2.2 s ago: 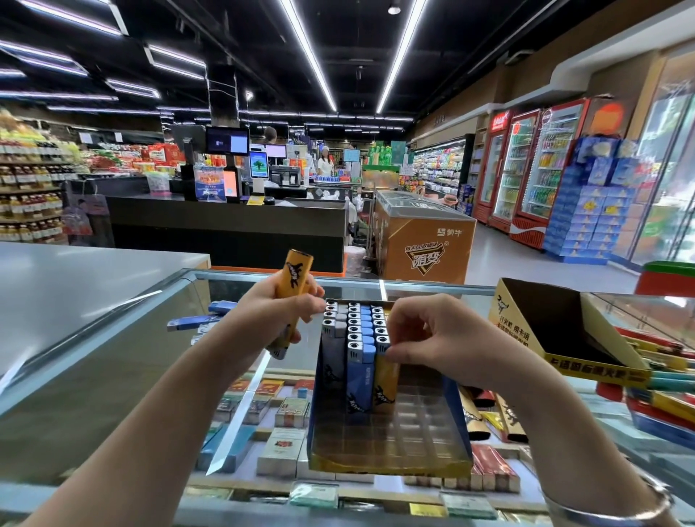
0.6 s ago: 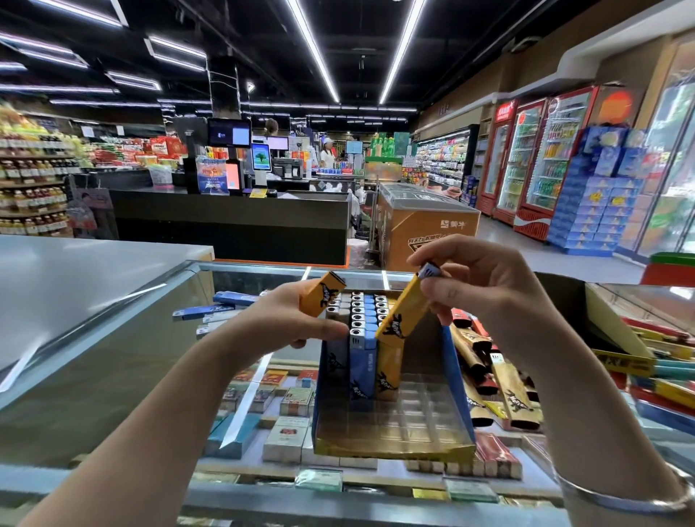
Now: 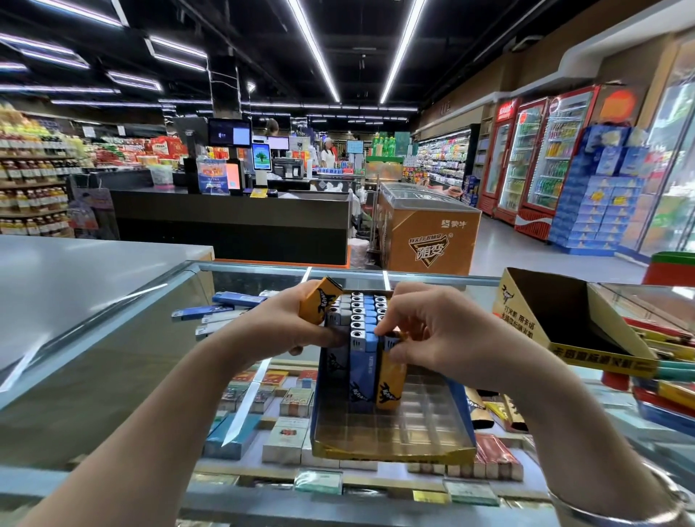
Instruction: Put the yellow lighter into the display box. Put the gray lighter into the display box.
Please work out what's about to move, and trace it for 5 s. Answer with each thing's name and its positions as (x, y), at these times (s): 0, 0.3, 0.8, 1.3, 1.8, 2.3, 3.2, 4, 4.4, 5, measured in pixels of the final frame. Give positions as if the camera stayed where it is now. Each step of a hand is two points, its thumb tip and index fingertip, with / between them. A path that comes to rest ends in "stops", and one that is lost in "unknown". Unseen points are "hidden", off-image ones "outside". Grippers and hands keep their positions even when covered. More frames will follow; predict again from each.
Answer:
yellow lighter: (319, 301) (319, 302) (311, 273) (332, 279) (392, 289) (390, 375) (387, 391) stops
left hand: (344, 343)/(347, 306) (344, 345)/(346, 307) (327, 271)/(333, 269) (335, 275)/(330, 266) (343, 301)/(350, 250) (335, 368)/(347, 279) (333, 365)/(352, 285) (261, 319)/(220, 291) (260, 341)/(243, 317) (242, 305)/(248, 294)
right hand: (381, 354)/(371, 340) (384, 356)/(377, 343) (397, 293)/(393, 295) (360, 320)/(353, 277) (408, 266)/(403, 245) (378, 348)/(373, 338) (385, 309)/(386, 312) (395, 309)/(386, 292) stops

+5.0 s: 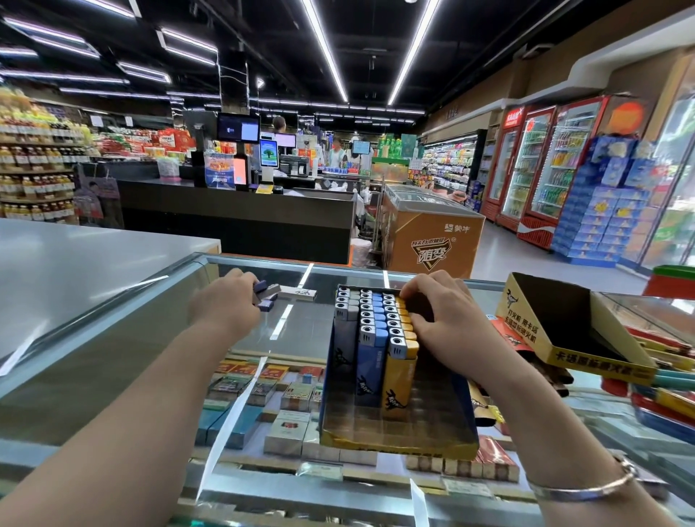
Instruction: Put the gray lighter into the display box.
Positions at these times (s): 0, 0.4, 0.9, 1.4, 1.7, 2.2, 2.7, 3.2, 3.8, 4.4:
blue lighter: hidden hidden hidden (337, 269) (351, 277) (413, 260) (369, 365) (369, 374) stops
gray lighter: hidden hidden hidden (306, 254) (323, 264) (306, 271) (322, 282) (324, 282) (304, 267) (338, 271)
blue lighter: hidden hidden hidden (285, 250) (303, 256) (288, 260) (308, 275) (309, 276) (286, 255) (316, 259)
gray lighter: hidden hidden hidden (293, 305) (304, 310) (286, 311) (291, 330) (290, 329) (284, 307) (308, 314)
left hand: (251, 298)/(256, 288) (250, 309)/(254, 302) (269, 313)/(264, 300) (336, 264)/(327, 252) (353, 269)/(347, 264) (333, 273)/(325, 265) (341, 298)/(337, 284) (340, 299)/(338, 286) (327, 256)/(321, 261) (362, 261)/(346, 276)
right hand: (403, 306)/(393, 289) (402, 306)/(394, 289) (404, 307)/(394, 290) (399, 282)/(391, 271) (357, 329)/(336, 303) (427, 250)/(438, 225) (358, 342)/(346, 322) (354, 358)/(338, 338) (348, 347)/(341, 340) (350, 328)/(331, 310)

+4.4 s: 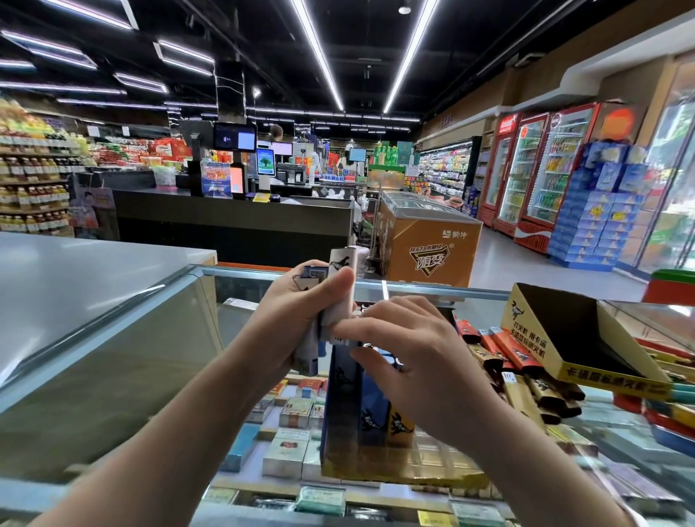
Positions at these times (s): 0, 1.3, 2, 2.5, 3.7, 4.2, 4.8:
gray lighter: (339, 289) (372, 284) (350, 323) (345, 362) (344, 369) stops
blue lighter: (316, 276) (307, 314) (286, 353) (287, 352) (333, 298) (382, 297) (377, 381)
gray lighter: (307, 335) (294, 347) (265, 367) (266, 367) (279, 329) (278, 349) (272, 375)
left hand: (364, 278)/(347, 293) (350, 300)/(342, 294) (336, 357)/(336, 341) (336, 355)/(338, 340) (321, 275)/(323, 284) (346, 305)/(345, 298) (349, 371)/(353, 308)
right hand: (353, 348)/(332, 329) (390, 295)/(392, 273) (355, 299)/(344, 273) (340, 330)/(327, 330) (352, 334)/(329, 280) (398, 291)/(391, 272) (365, 358)/(363, 335)

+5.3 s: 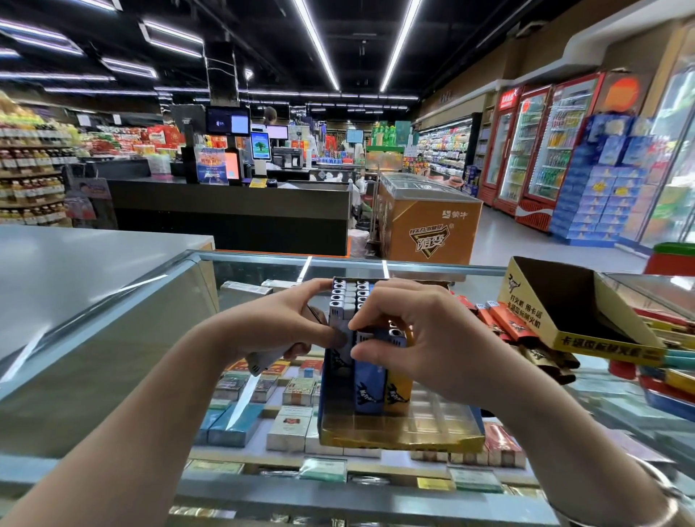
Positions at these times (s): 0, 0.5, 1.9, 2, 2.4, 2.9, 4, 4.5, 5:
gray lighter: (267, 355) (269, 354) (344, 288) (361, 284) (369, 277) (341, 329) (341, 349) stops
gray lighter: (245, 288) (245, 288) (245, 288) (245, 288) (245, 288) (245, 288) (245, 288) (255, 289) (262, 290)
left hand: (342, 346)/(345, 287) (344, 346)/(343, 283) (332, 287)/(339, 271) (328, 280)/(333, 257) (339, 353)/(348, 278) (336, 366)/(342, 278) (330, 361)/(346, 279) (271, 275)/(269, 249) (255, 293)/(252, 273)
right hand: (346, 352)/(345, 331) (350, 359)/(351, 340) (363, 298)/(356, 283) (384, 282)/(375, 274) (393, 264)/(394, 240) (344, 294)/(325, 279) (370, 300)/(360, 291) (385, 287)/(376, 292) (384, 287)/(375, 293)

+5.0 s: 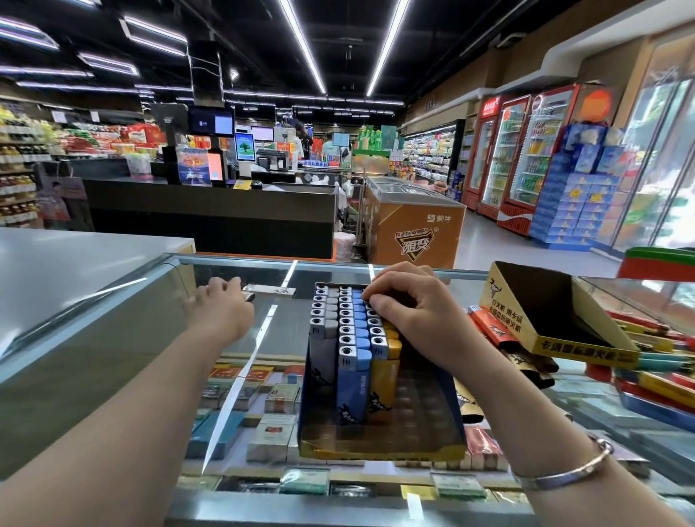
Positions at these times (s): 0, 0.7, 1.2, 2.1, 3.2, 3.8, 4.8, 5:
gray lighter: (243, 296) hidden hidden (295, 292) (299, 243) (306, 262) (323, 274) (338, 285)
gray lighter: (269, 290) (287, 289) (307, 267) (302, 301) hidden (292, 281) (341, 302) (353, 316)
yellow lighter: hidden hidden hidden (295, 320) (401, 249) (384, 392) (383, 404) (383, 404)
left hand: (236, 298)/(234, 278) (274, 290)/(288, 271) (317, 291)/(313, 287) (298, 319)/(291, 316) (340, 235)/(322, 249) (338, 267)/(303, 275) (361, 298)/(327, 285) (386, 311)/(344, 286)
right hand: (367, 293)/(358, 299) (368, 295)/(358, 299) (368, 295)/(357, 299) (367, 293)/(358, 300) (434, 235)/(437, 215) (367, 359)/(359, 356) (371, 305)/(367, 277) (364, 303)/(366, 281)

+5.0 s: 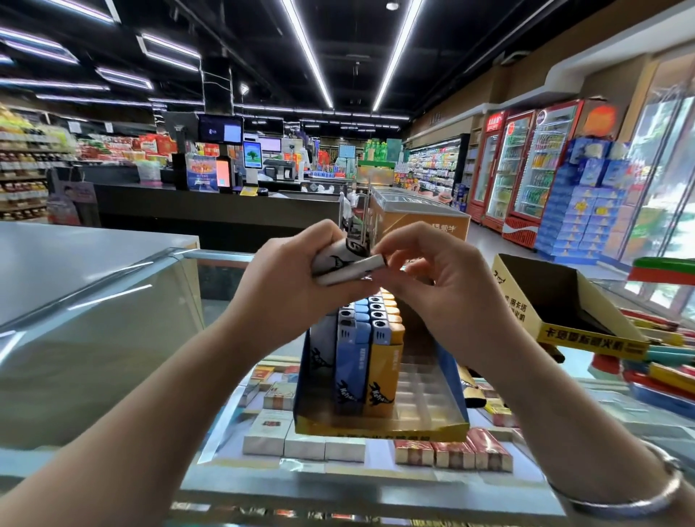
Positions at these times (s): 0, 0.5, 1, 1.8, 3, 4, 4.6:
gray lighter: (338, 254) (341, 273) (330, 259) (299, 266) (301, 277) (331, 257) (333, 275)
gray lighter: (351, 271) (384, 275) (370, 275) (400, 243) (320, 347) stops
left hand: (386, 283)/(344, 262) (361, 298)/(393, 279) (363, 282)/(363, 242) (332, 287)/(339, 270) (331, 285)/(329, 283) (326, 248)/(309, 238) (312, 375)/(330, 271)
right hand: (364, 277)/(366, 253) (407, 240)/(405, 238) (389, 263)/(397, 262) (418, 236)/(439, 212) (314, 311)/(305, 308) (331, 285)/(337, 234) (354, 261)/(357, 222)

